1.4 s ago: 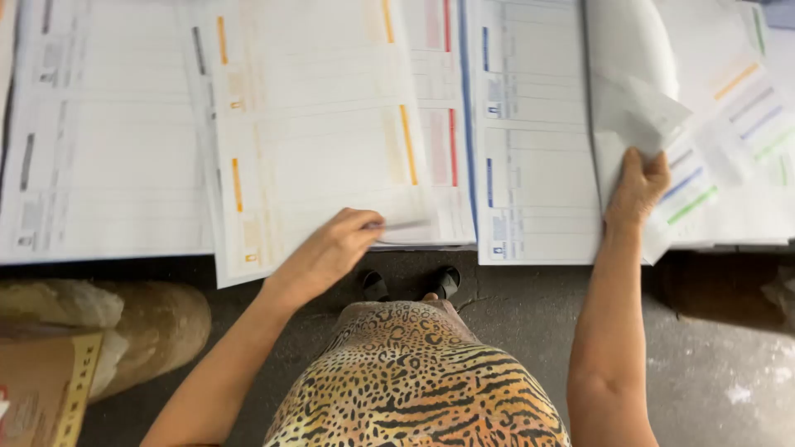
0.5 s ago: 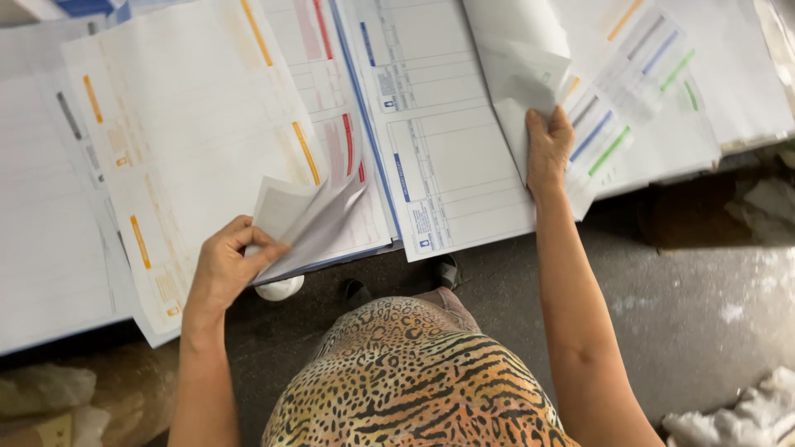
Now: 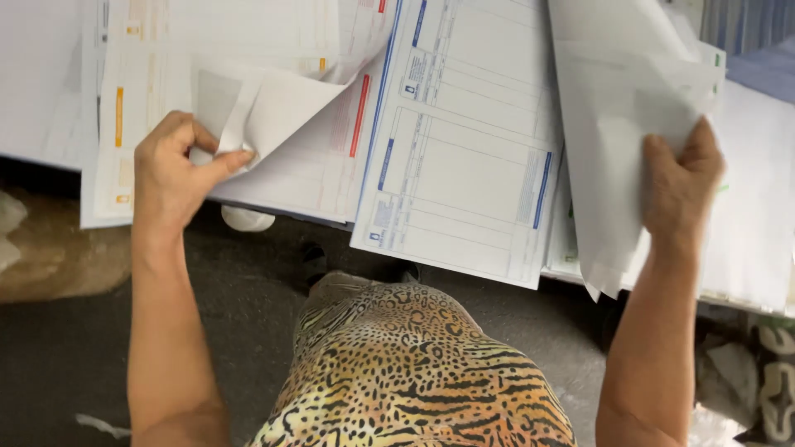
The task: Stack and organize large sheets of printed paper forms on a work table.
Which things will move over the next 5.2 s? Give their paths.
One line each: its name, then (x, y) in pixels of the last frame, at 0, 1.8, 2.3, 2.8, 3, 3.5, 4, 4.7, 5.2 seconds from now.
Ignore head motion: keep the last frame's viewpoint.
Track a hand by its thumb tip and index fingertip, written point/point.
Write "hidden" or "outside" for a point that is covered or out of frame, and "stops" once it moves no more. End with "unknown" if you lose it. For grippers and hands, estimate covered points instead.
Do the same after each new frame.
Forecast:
thick bundle of color-striped printed forms: (634, 106) hidden hidden (470, 73) (449, 81) (490, 173) (512, 222) (523, 88) (605, 33)
sheaf of orange-striped printed forms: (217, 68) (372, 95) (377, 93) (387, 169) (399, 162) hidden hidden hidden hidden
left hand: (242, 151)/(211, 150) (381, 203)/(377, 195) (389, 227)/(380, 216) (399, 197)/(385, 192) (425, 154)/(417, 143) outside outside (338, 156)/(326, 123) (412, 162)/(414, 113)

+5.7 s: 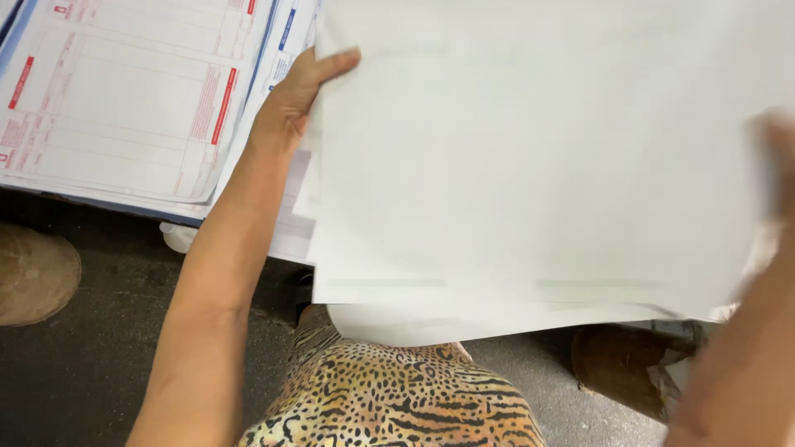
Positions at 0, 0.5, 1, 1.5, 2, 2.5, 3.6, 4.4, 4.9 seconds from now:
thick bundle of color-striped printed forms: (540, 149) (503, 152) (537, 109) (525, 80) (506, 85) (496, 86) (681, 231) hidden hidden
left hand: (352, 50)/(348, 33) (333, 40)/outside (336, 109)/(288, 33) (331, 126)/outside (304, 62)/outside (308, 28)/outside (350, 172)/(346, 138) (256, 184)/(258, 156) outside
right hand: (686, 156)/(722, 117) (687, 167)/(722, 149) (723, 219)/(784, 220) (716, 178)/(748, 167) (666, 181)/(723, 149) (660, 160)/(718, 132) (667, 312)/(690, 312) (647, 206)/(655, 203) (79, 105)/(67, 95)

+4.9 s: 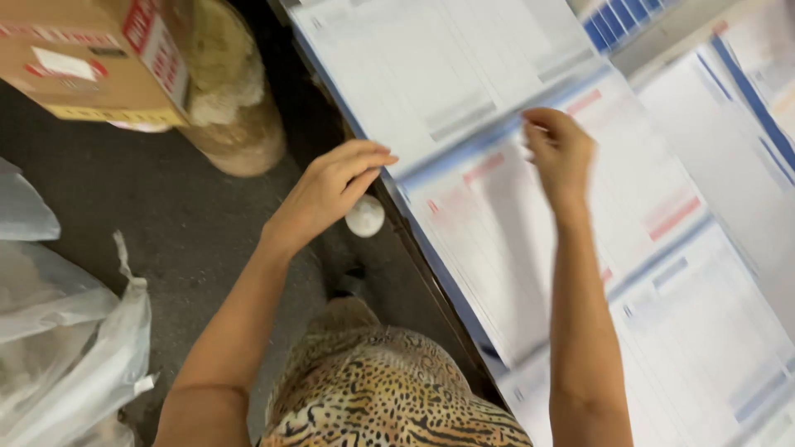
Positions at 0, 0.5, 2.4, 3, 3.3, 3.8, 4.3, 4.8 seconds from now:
sheaf of orange-striped printed forms: hidden outside (488, 85) (664, 152) (586, 188) (563, 200) (535, 196) (712, 358)
sheaf of orange-striped printed forms: hidden hidden hidden (405, 0) outside outside outside (516, 135)
left hand: (377, 174)/(392, 161) (242, 150)/(254, 138) unknown
right hand: (530, 128)/(528, 115) (294, 1)/outside (394, 111)/(400, 120) (579, 225)/(580, 199) (536, 265)/(531, 239) (481, 284)/(484, 273) (446, 282)/(449, 282) outside

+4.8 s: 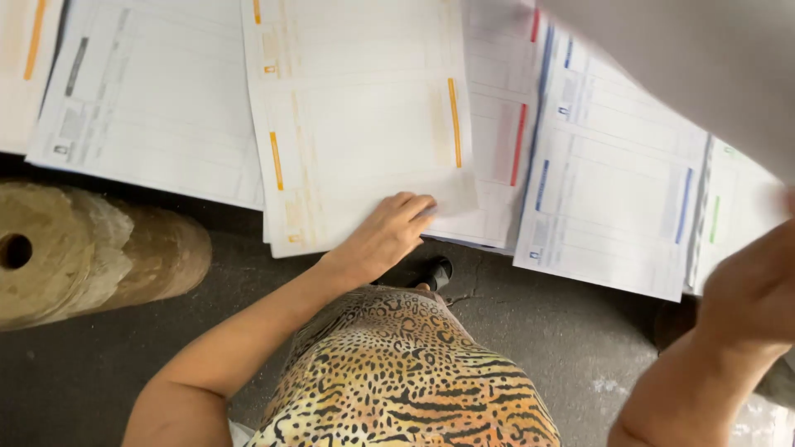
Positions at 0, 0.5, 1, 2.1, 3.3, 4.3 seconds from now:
sheaf of orange-striped printed forms: (696, 68) (638, 131) (661, 129) outside outside outside
sheaf of orange-striped printed forms: (360, 81) (389, 76) (409, 92) (561, 115) (594, 209) hidden
left hand: (419, 227)/(433, 208) (421, 206)/(408, 201) (414, 163)/(398, 137) (541, 198)/(534, 177) (651, 295)/(649, 287) outside
right hand: (764, 221)/(734, 212) (624, 267)/(625, 254) (713, 195)/(734, 160) (758, 292)/(759, 286) (792, 234)/(754, 207) outside

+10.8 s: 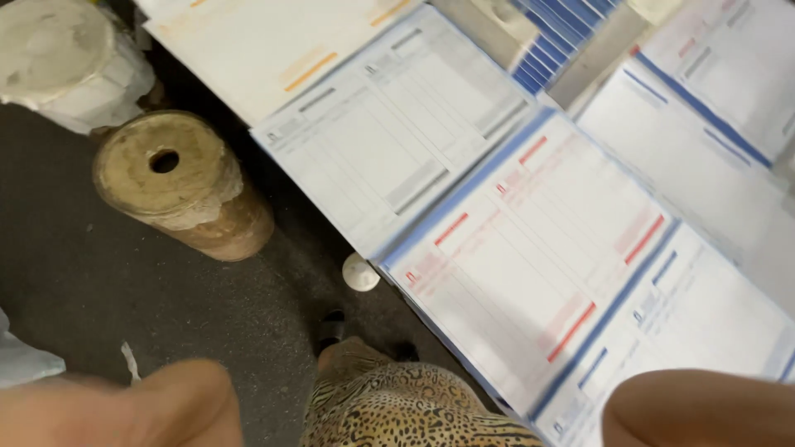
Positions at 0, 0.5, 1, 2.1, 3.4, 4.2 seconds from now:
sheaf of orange-striped printed forms: (280, 37) (328, 68) (298, 51) (465, 200) (613, 383) outside
sheaf of orange-striped printed forms: hidden hidden hidden (323, 41) (419, 166) (564, 319)
left hand: (143, 396)/(122, 381) (282, 279)/(290, 264) (239, 171)/(253, 154) (229, 87)/(225, 76) (364, 243)/(351, 238) (499, 444)/(501, 438)

